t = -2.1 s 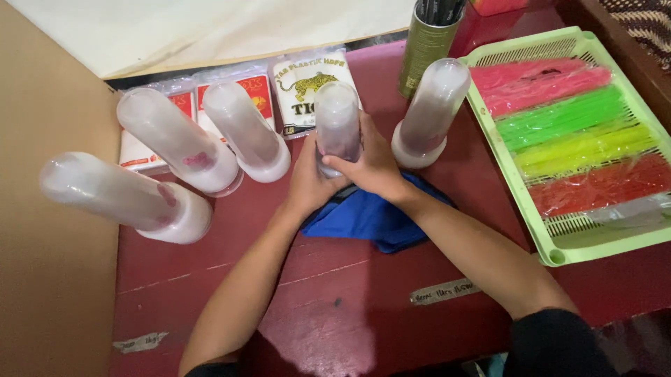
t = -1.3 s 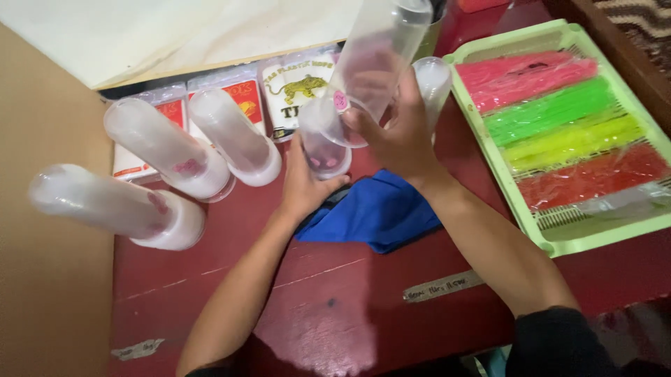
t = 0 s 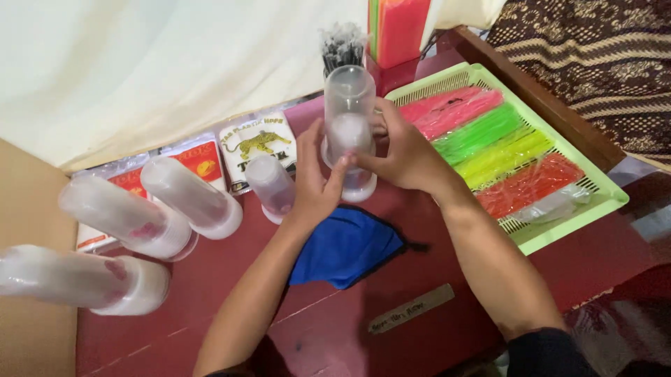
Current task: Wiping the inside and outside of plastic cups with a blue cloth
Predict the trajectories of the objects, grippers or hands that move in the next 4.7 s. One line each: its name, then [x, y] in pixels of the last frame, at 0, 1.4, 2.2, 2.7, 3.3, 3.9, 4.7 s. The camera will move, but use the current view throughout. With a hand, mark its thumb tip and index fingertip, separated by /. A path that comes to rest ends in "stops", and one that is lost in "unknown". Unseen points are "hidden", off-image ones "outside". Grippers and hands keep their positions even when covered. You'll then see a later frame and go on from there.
blue cloth with black trim: [346, 248] [324, 251] [250, 300] stops
clear plastic cup: [349, 117] [295, 163] stops
tall stack of plastic cups: [82, 281] [82, 281] [114, 263] [156, 253] [210, 228] [218, 224] [229, 222]
clear plastic cup: [50, 275] [50, 275] [104, 255] [148, 244] [205, 219] [216, 212] [232, 209]
left hand: [346, 156]/[321, 119] [299, 256]/[295, 221] [163, 281]/[77, 276] [198, 275]/[125, 258] [245, 263]/[178, 226] [243, 270]/[180, 229] [237, 275]/[168, 230]
right hand: [341, 162]/[358, 101] [284, 218]/[287, 188] [97, 301]/[103, 242] [143, 293]/[142, 236] [192, 266]/[198, 201] [197, 260]/[208, 206] [209, 249]/[223, 209]

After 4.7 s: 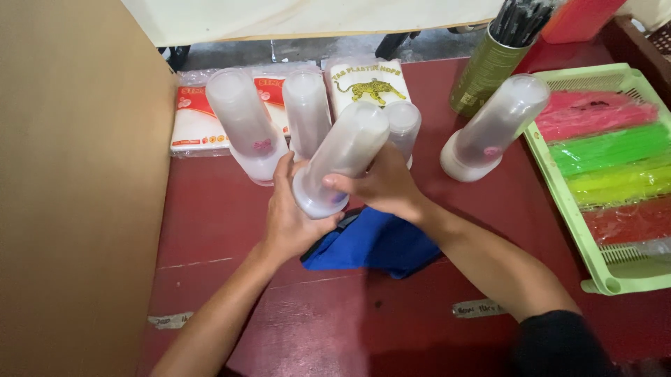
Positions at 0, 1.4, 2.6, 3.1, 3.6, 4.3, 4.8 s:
tall stack of plastic cups: [338, 162] [348, 163] [358, 164] [344, 185] [329, 172] [279, 176] [274, 172]
clear plastic cup: [345, 150] [357, 149] [369, 149] [377, 129] [399, 99] [434, 97] [362, 142]
left hand: [344, 217]/[292, 151] [342, 225]/[310, 151] [347, 233]/[318, 150] [333, 232]/[328, 163] [320, 216]/[313, 164] [308, 206]/[275, 154] [302, 195]/[232, 132]
right hand: [327, 183]/[344, 147] [336, 178]/[351, 133] [336, 180]/[349, 127] [392, 142]/[373, 84] [417, 97]/[435, 52] [447, 91]/[481, 36] [354, 148]/[374, 92]

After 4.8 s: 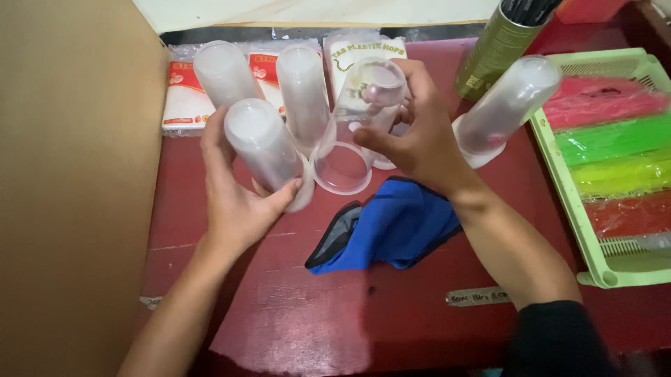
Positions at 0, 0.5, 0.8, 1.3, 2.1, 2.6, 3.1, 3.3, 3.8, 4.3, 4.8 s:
blue cloth with black trim: [388, 225] [388, 225] [388, 225] [405, 230] [439, 205] [454, 201] [427, 190] [434, 186] [431, 189] [428, 202] [432, 209]
clear plastic cup: [360, 126] [382, 139] [370, 167] [354, 174] [376, 196] [367, 181] [376, 199] [374, 197] [377, 202] [371, 197] [391, 209]
left hand: [297, 180]/[223, 111] [397, 201]/[344, 120] [397, 197]/[364, 140] [372, 202]/[349, 146] [376, 196]/[378, 167] [355, 179]/[366, 159] [376, 200]/[377, 165] [383, 202]/[376, 165] [382, 203]/[382, 172] [365, 183]/[366, 160] [389, 241]/[401, 165]
right hand: [352, 132]/[375, 71] [363, 162]/[402, 81] [382, 170]/[403, 159] [411, 219]/[410, 205] [415, 192]/[416, 181] [400, 235]/[391, 208] [402, 187]/[404, 173] [398, 196]/[398, 194] [406, 179]/[402, 167] [389, 246]/[378, 232] [442, 200]/[422, 182]

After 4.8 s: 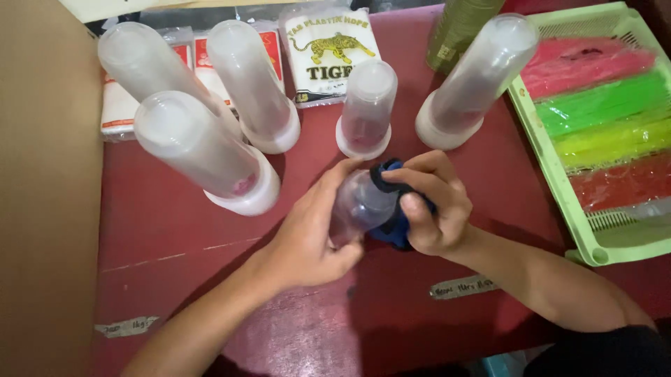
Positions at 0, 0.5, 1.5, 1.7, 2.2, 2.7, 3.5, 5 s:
blue cloth with black trim: [396, 207] [393, 209] [413, 196] [424, 218] [413, 216] [411, 216] [399, 212] [395, 204]
clear plastic cup: [354, 207] [333, 211] [361, 187] [362, 190] [351, 188] [349, 192] [350, 189] [338, 188]
left hand: [357, 242]/[361, 155] [379, 234]/[365, 174] [387, 212]/[355, 144] [395, 209]/[360, 160] [382, 209]/[347, 160] [384, 209]/[362, 152] [376, 205]/[362, 152] [367, 214]/[347, 154]
right hand: [411, 193]/[387, 172] [379, 209]/[368, 192] [383, 206]/[372, 199] [388, 191]/[378, 179] [384, 173]/[375, 151] [371, 180]/[366, 170] [365, 203]/[365, 207] [363, 198]/[354, 193]

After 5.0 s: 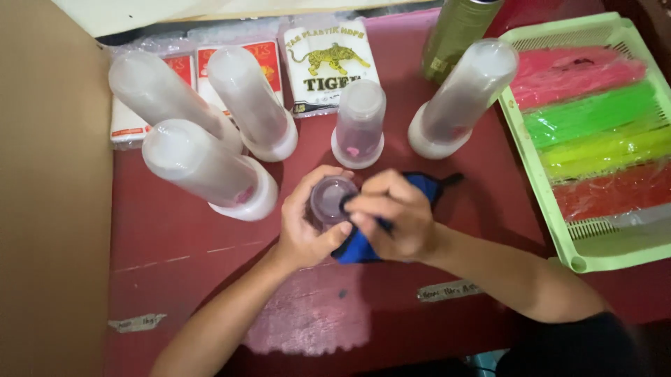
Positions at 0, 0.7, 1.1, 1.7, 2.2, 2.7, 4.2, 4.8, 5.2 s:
blue cloth with black trim: [383, 222] [386, 220] [383, 225] [390, 217] [382, 215] [382, 227] [378, 229] [385, 238] [395, 250]
left hand: [359, 227]/[343, 170] [359, 227]/[348, 171] [357, 229]/[347, 170] [360, 223]/[339, 160] [357, 221]/[342, 162] [357, 223]/[345, 167] [343, 230]/[348, 173] [360, 232]/[345, 176] [358, 235]/[345, 177]
right hand: [356, 213]/[348, 207] [355, 217]/[348, 211] [360, 184]/[355, 182] [355, 214]/[350, 209] [352, 200]/[349, 195] [357, 195]/[353, 190] [359, 182]/[355, 183] [346, 202]/[341, 203] [339, 217]/[343, 217]

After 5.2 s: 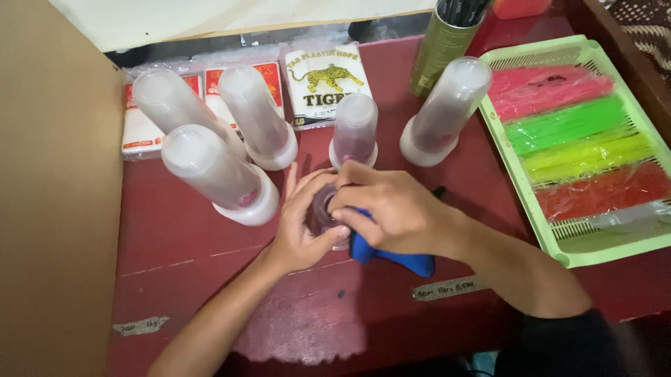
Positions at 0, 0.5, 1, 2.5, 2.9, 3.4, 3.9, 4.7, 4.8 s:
clear plastic cup: [329, 213] [325, 215] [327, 210] [332, 227] [332, 228] [326, 229] [330, 231] [326, 221] [325, 219]
left hand: [352, 230]/[338, 178] [349, 229]/[335, 176] [344, 225]/[324, 174] [321, 187]/[331, 175] [322, 192]/[332, 179] [317, 193]/[329, 173] [319, 192]/[333, 177] [313, 183]/[328, 174] [311, 180]/[328, 171]
right hand: [334, 212]/[338, 213] [331, 199]/[332, 202] [342, 210]/[334, 205] [351, 192]/[341, 180] [352, 192]/[340, 179] [345, 225]/[332, 215] [348, 197]/[340, 187] [341, 222]/[329, 211] [340, 218]/[331, 205]

